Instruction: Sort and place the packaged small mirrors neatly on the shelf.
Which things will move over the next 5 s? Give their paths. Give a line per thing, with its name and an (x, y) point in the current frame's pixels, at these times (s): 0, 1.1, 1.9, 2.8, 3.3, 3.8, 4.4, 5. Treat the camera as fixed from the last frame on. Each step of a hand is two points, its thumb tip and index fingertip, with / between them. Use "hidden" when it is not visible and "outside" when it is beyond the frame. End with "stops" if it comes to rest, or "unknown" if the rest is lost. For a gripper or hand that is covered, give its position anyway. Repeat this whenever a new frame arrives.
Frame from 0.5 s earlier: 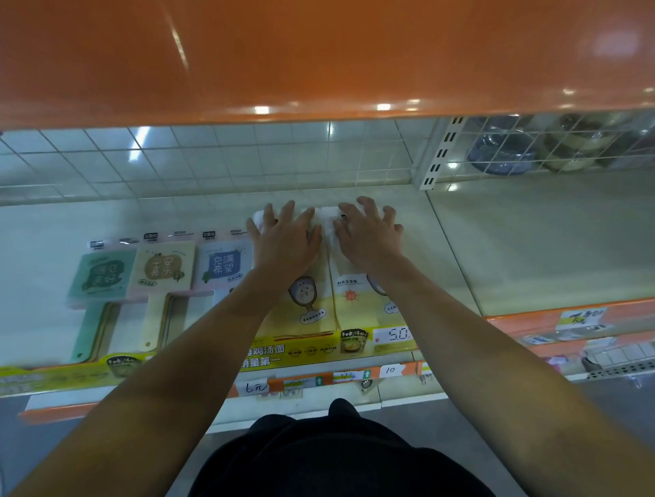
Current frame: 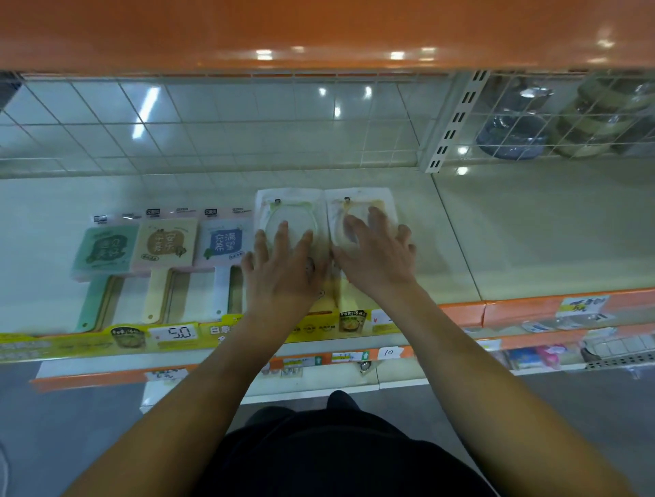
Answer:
left hand: (324, 259)/(308, 230) (326, 276)/(314, 248) (236, 265)/(222, 239) (272, 247)/(267, 226) (279, 255)/(275, 233) (286, 259)/(276, 239) (260, 251)/(256, 219) (111, 288)/(125, 255)
right hand: (335, 246)/(346, 227) (337, 248)/(347, 219) (252, 246)/(261, 215) (289, 228)/(292, 209) (333, 222)/(341, 201) (334, 222)/(342, 199) (300, 222)/(315, 190) (183, 281)/(183, 254)

